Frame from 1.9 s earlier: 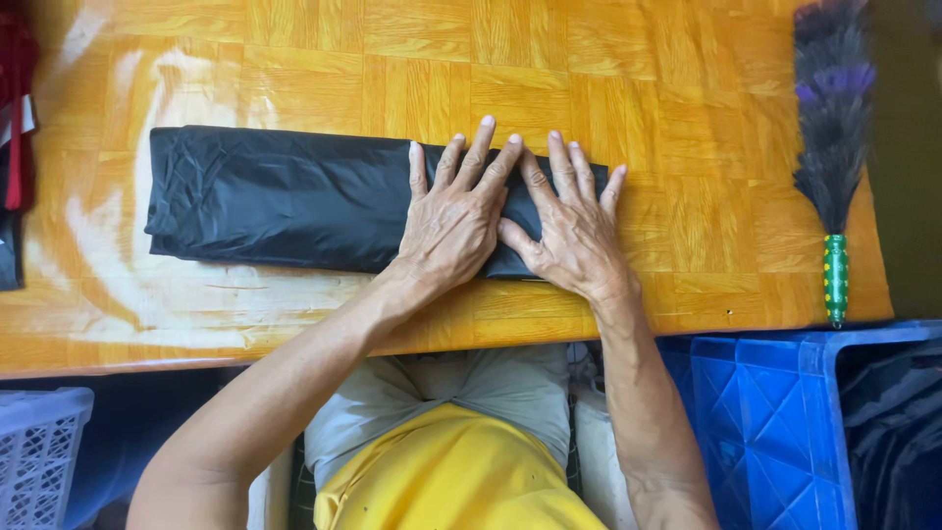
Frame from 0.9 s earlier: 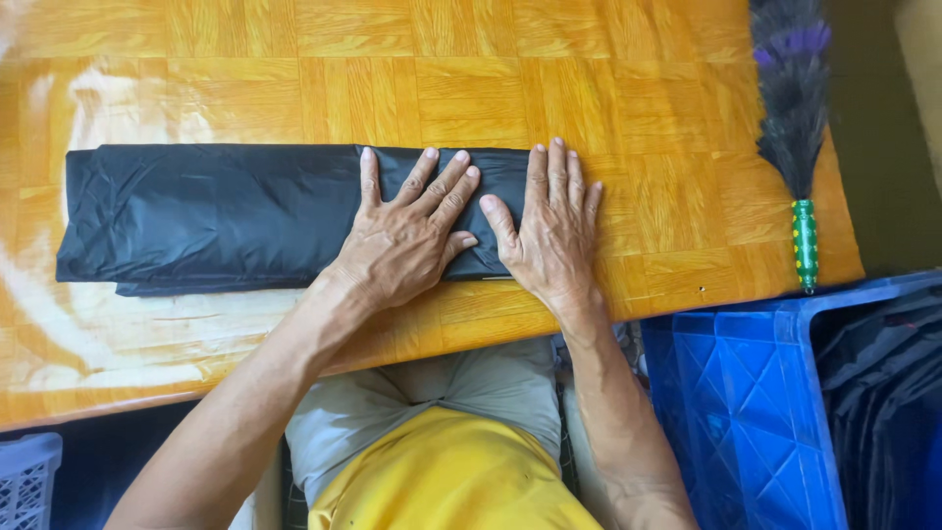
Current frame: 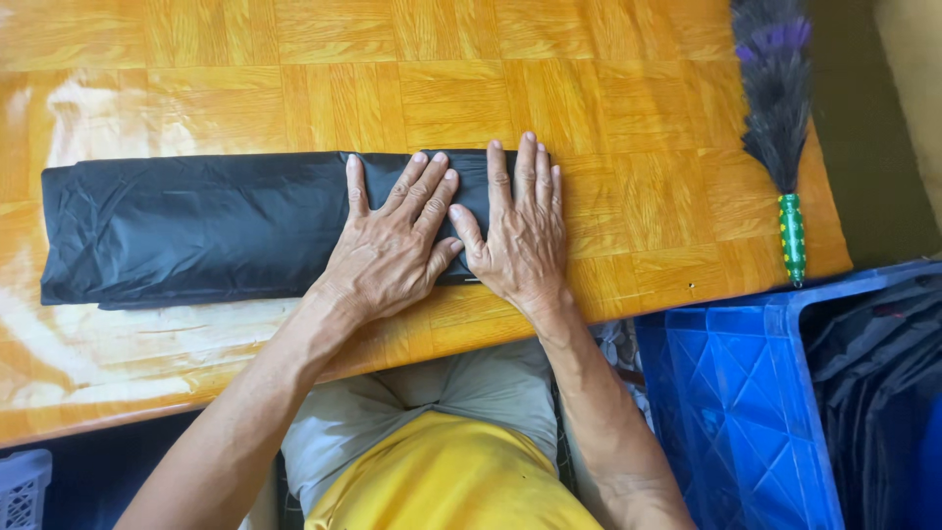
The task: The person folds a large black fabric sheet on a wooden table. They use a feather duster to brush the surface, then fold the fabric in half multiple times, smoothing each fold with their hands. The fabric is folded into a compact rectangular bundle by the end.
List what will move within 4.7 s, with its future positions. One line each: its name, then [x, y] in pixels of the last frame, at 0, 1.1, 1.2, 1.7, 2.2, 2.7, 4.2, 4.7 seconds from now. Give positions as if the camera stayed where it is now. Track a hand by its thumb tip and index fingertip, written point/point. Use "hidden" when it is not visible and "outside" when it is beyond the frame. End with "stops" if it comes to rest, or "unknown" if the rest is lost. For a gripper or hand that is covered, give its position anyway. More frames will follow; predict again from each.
black fabric sheet: [300, 227] [307, 226] [306, 222] [316, 224] [309, 220] [312, 209] stops
left hand: [461, 244]/[455, 175] [451, 243]/[443, 170] [436, 230]/[434, 169] [306, 316]/[266, 306] [264, 251]/[244, 254] [260, 202]/[216, 212] [249, 205]/[216, 207] [257, 225]/[252, 220]
right hand: [455, 209]/[489, 144] [444, 198]/[432, 152] [438, 203]/[425, 154] [415, 216]/[420, 161] [415, 213]/[420, 160] [415, 211]/[422, 156] [311, 165]/[255, 160] [312, 165]/[273, 165]

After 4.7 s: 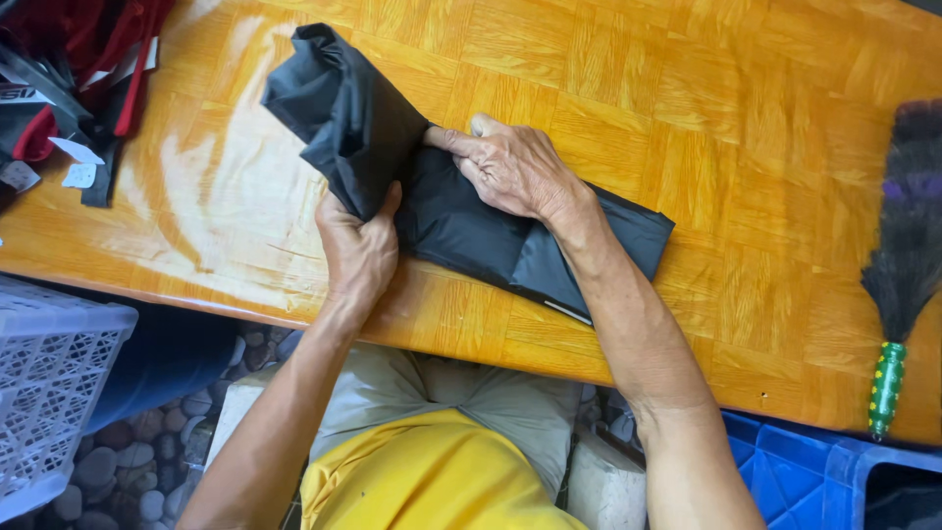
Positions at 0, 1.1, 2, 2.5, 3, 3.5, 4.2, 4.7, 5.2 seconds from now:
black fabric sheet: [442, 191] [531, 229] [530, 226] [535, 225] [537, 224] [533, 225] [563, 245] [540, 229] [523, 215]
left hand: [392, 190]/[391, 185] [399, 236]/[479, 181] [430, 267]/[481, 203] [521, 237]/[540, 171] [553, 257]/[553, 191] [543, 260]/[571, 195] [556, 263]/[580, 208] [536, 273]/[547, 233] [553, 262]/[564, 191]
right hand: [460, 156]/[427, 145] [494, 146]/[518, 171] [469, 136]/[466, 148] [512, 97]/[486, 91] [581, 67]/[507, 68] [618, 225]/[678, 183] [705, 331]/[662, 255] [544, 270]/[597, 243] [506, 247]/[594, 197]

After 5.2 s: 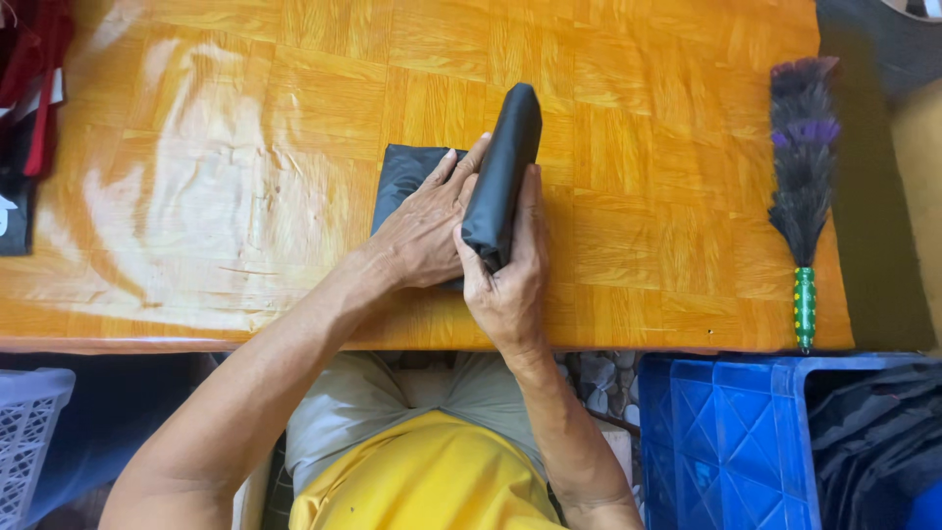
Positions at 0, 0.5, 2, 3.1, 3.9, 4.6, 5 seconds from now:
black fabric sheet: [471, 194] [463, 192] [435, 209] [495, 199] [507, 189] [506, 183] [501, 180]
left hand: [506, 237]/[505, 170] [482, 231]/[470, 216] [479, 299]/[477, 281] [470, 238]/[444, 173] [489, 224]/[479, 163] [467, 215]/[462, 164] [468, 199]/[462, 167]
right hand: [460, 226]/[533, 167] [456, 236]/[516, 165] [390, 162]/[406, 120] [571, 171]/[525, 155] [528, 234]/[584, 167] [418, 212]/[462, 165] [427, 197]/[460, 177]

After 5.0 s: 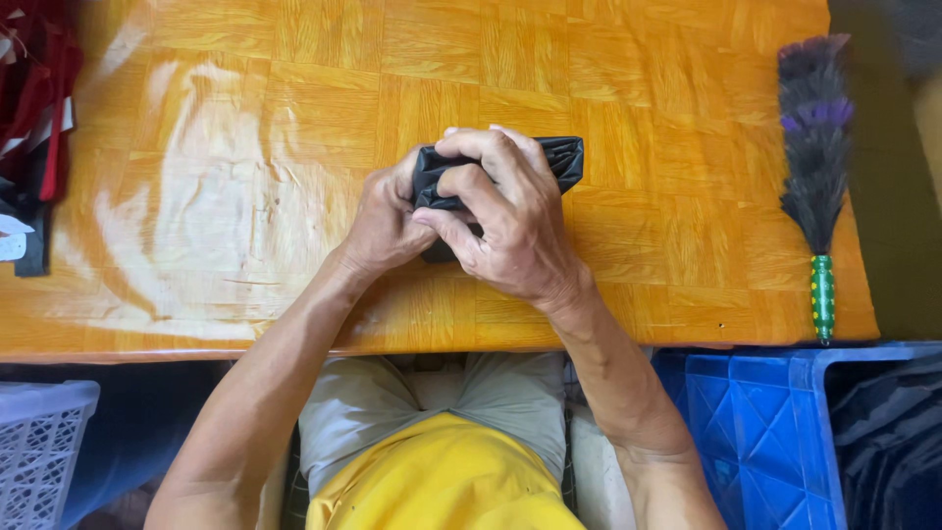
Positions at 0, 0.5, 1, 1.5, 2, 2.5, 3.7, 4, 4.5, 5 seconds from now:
black fabric sheet: [490, 187] [491, 187] [471, 182] [463, 183] [466, 156] [468, 150] [454, 115] [439, 115] [465, 146] [504, 192]
left hand: [461, 207]/[455, 175] [455, 194]/[439, 193] [437, 148]/[396, 87] [429, 116]/[448, 111] [448, 122]/[417, 99] [449, 122]/[408, 92] [417, 113]/[361, 76] [377, 101]/[359, 87] [464, 154]/[406, 89] [501, 222]/[480, 159]
right hand: [414, 208]/[445, 187] [402, 159]/[414, 123] [400, 124]/[414, 119] [428, 145]/[430, 109] [528, 207]/[532, 149] [547, 174]/[541, 153] [433, 217]/[470, 210] [418, 217]/[438, 212] [488, 192]/[545, 149] [550, 183]/[580, 157]

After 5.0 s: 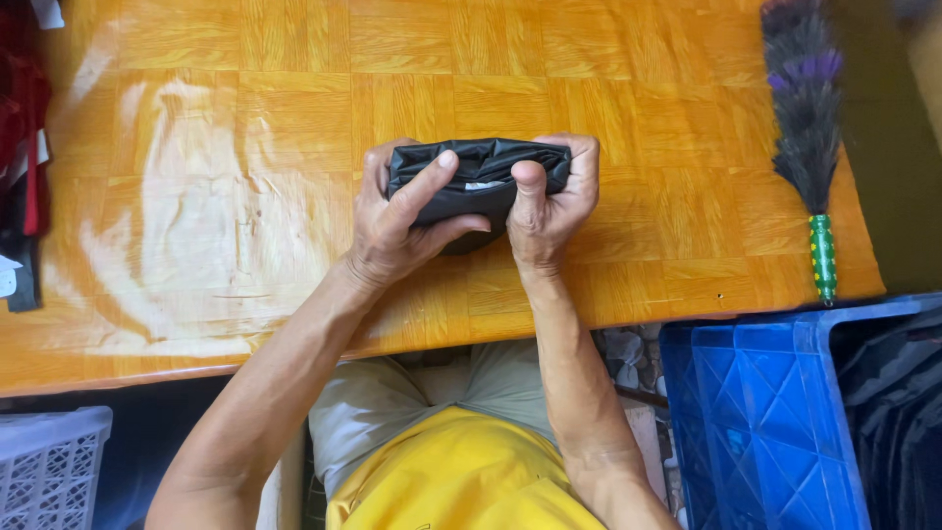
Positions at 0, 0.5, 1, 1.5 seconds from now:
black fabric sheet: [477, 187] [480, 189] [472, 194] [472, 210]
left hand: [478, 217]/[447, 156] [483, 214]/[456, 153] [481, 205]/[380, 113] [450, 148]/[432, 144]
right hand: [521, 174]/[552, 144] [495, 209]/[561, 188] [481, 166]/[494, 127] [468, 108]/[500, 140]

